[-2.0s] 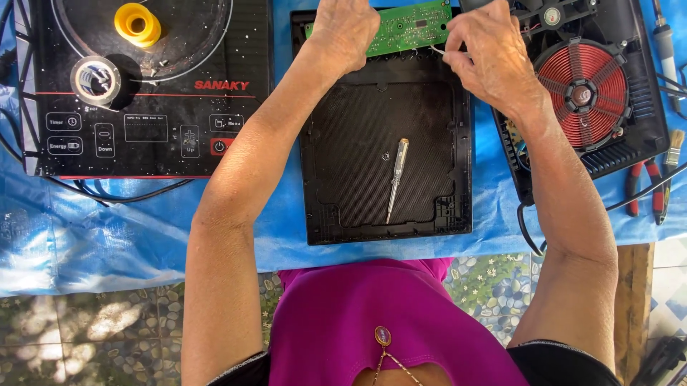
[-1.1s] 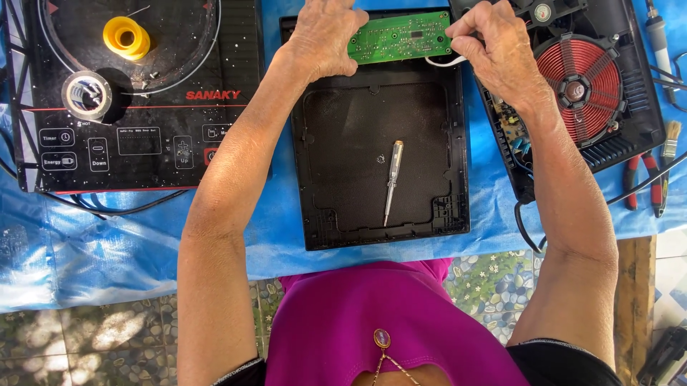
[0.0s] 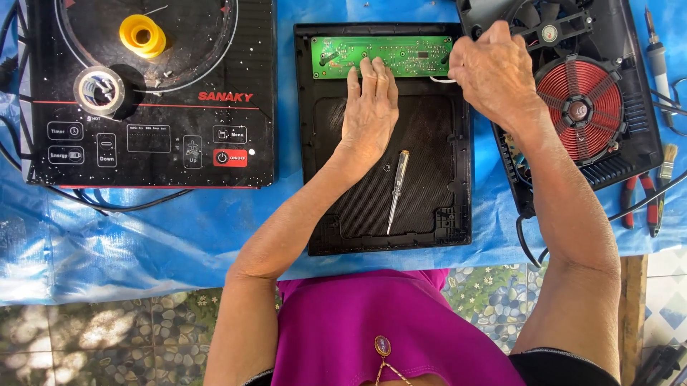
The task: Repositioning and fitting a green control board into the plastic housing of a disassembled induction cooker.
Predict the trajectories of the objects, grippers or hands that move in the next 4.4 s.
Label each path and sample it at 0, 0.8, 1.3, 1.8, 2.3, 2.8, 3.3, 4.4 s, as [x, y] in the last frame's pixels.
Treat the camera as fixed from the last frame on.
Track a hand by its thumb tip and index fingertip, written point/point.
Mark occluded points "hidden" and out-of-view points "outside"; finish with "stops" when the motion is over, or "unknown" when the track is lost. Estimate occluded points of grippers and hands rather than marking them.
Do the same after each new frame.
green control board: [381, 57] [378, 59] [378, 59] [356, 59] stops
white ribbon cable: [444, 80] [466, 79] stops
left hand: [379, 98]/[383, 65] [389, 104]/[388, 69] [383, 111]/[387, 80] [380, 112]/[387, 87] [381, 111]/[388, 80] [383, 106]/[389, 71] stops
right hand: [450, 65]/[459, 66] [367, 52]/[368, 56] [363, 51]/[368, 52] [376, 47]/[378, 58] [359, 52]/[377, 54] [370, 37]/[388, 49] [378, 43]/[375, 55] [360, 40]/[389, 54]

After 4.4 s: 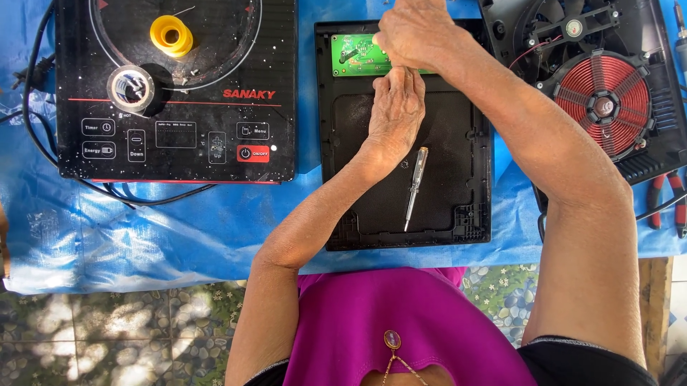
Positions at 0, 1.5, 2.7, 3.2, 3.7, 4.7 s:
green control board: [374, 56] [373, 56] [400, 57] [416, 55] [399, 58] [396, 57]
left hand: [402, 98]/[409, 67] [404, 105]/[408, 81] [401, 99]/[407, 67] [404, 108]/[433, 72] [404, 85]/[390, 78] [405, 96]/[409, 68]
right hand: [379, 35]/[408, 49] [399, 52]/[402, 60] [373, 21]/[387, 15] [252, 42]/[257, 52] [204, 66]/[202, 68] [386, 24]/[391, 31]

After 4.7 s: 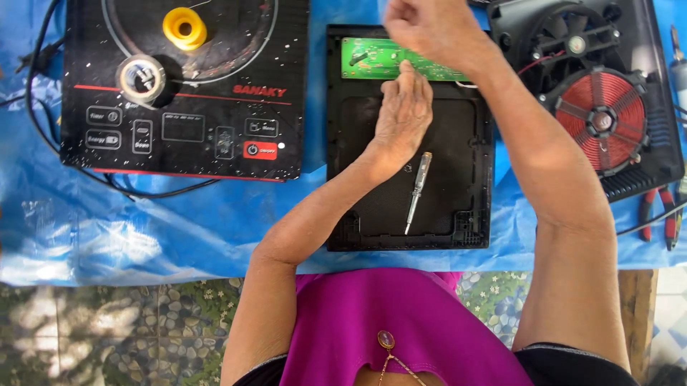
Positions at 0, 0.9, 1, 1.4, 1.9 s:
right hand: [399, 25]/[405, 32] [444, 53]/[440, 55] [442, 53]/[439, 55] [440, 42]/[445, 55] [441, 54]/[454, 69]

